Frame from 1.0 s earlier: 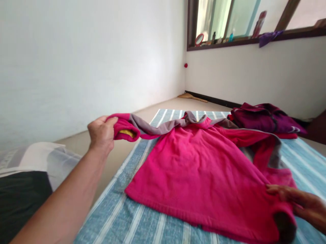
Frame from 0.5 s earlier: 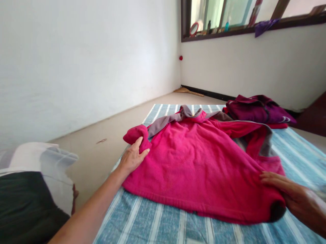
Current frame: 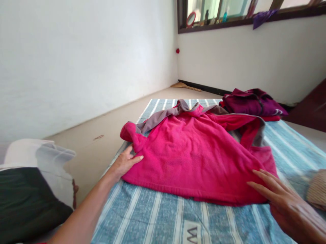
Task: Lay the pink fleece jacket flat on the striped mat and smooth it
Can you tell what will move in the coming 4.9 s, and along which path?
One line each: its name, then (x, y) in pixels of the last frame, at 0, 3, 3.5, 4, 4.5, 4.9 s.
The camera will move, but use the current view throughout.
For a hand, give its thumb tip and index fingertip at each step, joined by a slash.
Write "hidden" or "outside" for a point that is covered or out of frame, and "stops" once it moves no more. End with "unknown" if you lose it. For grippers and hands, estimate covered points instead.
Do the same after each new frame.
pink fleece jacket with grey trim: (194, 149) (175, 131) (177, 138) (174, 139) (167, 140) (169, 142)
left hand: (144, 155)/(141, 146) (104, 107)/(104, 105) (149, 119)/(146, 117) (139, 120)/(140, 117) (147, 126)/(146, 124) (142, 129)/(136, 127)
right hand: (270, 203)/(246, 185) (171, 85)/(169, 83) (167, 104)/(164, 102) (160, 113)/(160, 110) unknown

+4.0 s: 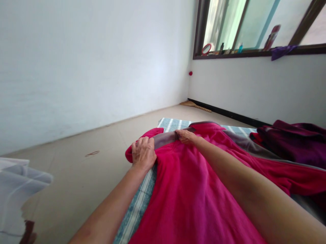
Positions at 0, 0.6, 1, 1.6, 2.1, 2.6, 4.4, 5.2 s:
pink fleece jacket with grey trim: (199, 186) (193, 192) (192, 191) (210, 212) outside outside (204, 205) (219, 235)
left hand: (151, 149)/(152, 144) (162, 161)/(159, 155) (153, 165)/(145, 159) outside/(149, 236) outside outside unknown

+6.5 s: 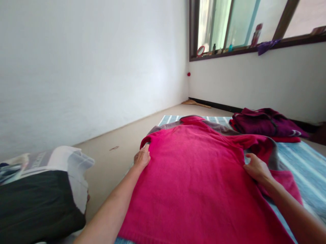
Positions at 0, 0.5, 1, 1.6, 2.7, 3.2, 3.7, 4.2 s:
pink fleece jacket with grey trim: (195, 173) (194, 173) (194, 173) (190, 171) (186, 160) (187, 154) stops
left hand: (148, 153)/(150, 147) (159, 155)/(156, 150) (156, 156)/(155, 151) (160, 161)/(160, 154) (242, 174)/(236, 161) (248, 180)/(242, 167) (252, 184)/(244, 168) unknown
right hand: (246, 165)/(246, 157) (239, 171)/(233, 165) (238, 175)/(233, 170) (229, 185)/(227, 173) (236, 144)/(238, 146) (240, 149)/(240, 147) (240, 147)/(240, 147) (241, 157)/(241, 153)

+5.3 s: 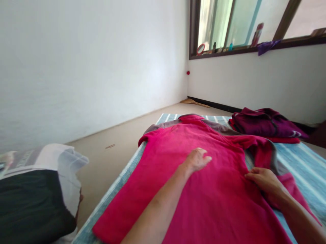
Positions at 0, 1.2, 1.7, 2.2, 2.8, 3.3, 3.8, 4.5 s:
pink fleece jacket with grey trim: (193, 173) (180, 164) (177, 160) (173, 152) (171, 152) (173, 154) (173, 155) (180, 161)
left hand: (210, 158)/(206, 157) (155, 151)/(150, 146) (160, 148)/(156, 144) (241, 153)/(243, 155) (239, 147)/(245, 150) (242, 147)/(245, 150) (244, 152)/(247, 153) (241, 163)/(237, 156)
right hand: (246, 177)/(250, 182) (228, 164)/(232, 155) (224, 166)/(232, 158) (229, 166)/(229, 160) (230, 167)/(230, 162) (232, 177)/(232, 166) (239, 195)/(243, 181) (238, 196)/(241, 185)

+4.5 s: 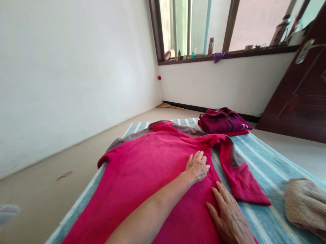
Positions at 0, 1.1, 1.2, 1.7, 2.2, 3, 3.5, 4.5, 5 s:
pink fleece jacket with grey trim: (155, 178) (155, 178) (155, 178) (155, 178) (160, 172) (161, 172) (162, 168) (163, 162) (163, 162)
left hand: (209, 167)/(206, 159) (190, 170)/(187, 160) (184, 164)/(184, 157) (177, 142)/(174, 139) (177, 135)/(175, 132) (176, 134)/(171, 131) (181, 135)/(177, 132) (160, 140)/(154, 135) (155, 139)/(149, 136)
right hand: (210, 204)/(212, 190) (185, 149)/(185, 147) (185, 149)/(185, 147) (185, 148)/(184, 148) (182, 151)/(180, 151) (182, 151)/(181, 146) stops

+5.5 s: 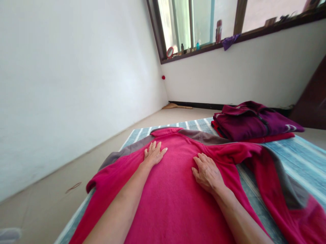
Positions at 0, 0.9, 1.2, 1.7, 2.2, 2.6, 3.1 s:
left hand: (167, 148)/(160, 143) (188, 142)/(181, 137) (190, 143)/(187, 139) (194, 146)/(190, 140) (196, 149)/(193, 143) (170, 148)/(163, 142) (157, 151)/(148, 146)

